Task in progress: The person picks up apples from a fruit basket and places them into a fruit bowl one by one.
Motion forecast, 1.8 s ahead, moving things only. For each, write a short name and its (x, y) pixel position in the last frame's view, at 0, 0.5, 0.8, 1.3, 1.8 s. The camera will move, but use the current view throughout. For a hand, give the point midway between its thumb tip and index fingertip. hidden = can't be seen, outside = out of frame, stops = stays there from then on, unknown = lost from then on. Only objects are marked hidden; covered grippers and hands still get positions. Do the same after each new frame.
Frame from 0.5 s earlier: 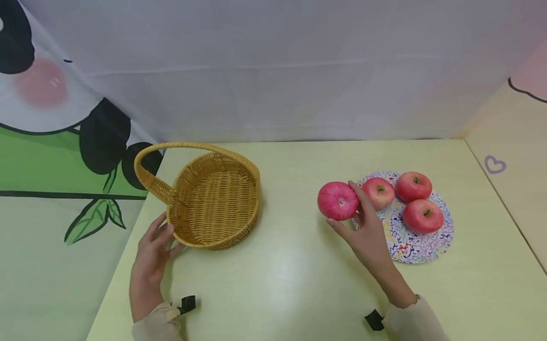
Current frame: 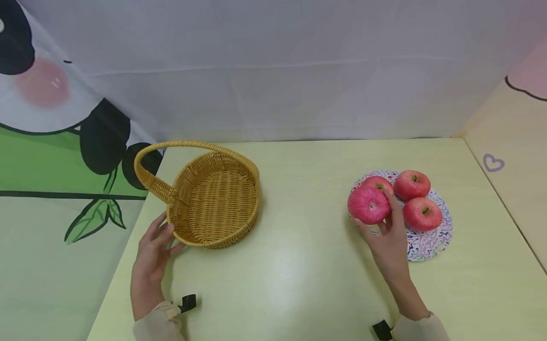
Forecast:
deep pink apple: (368, 204) (391, 219) (391, 225) stops
right hand: (360, 204) (381, 217) stops

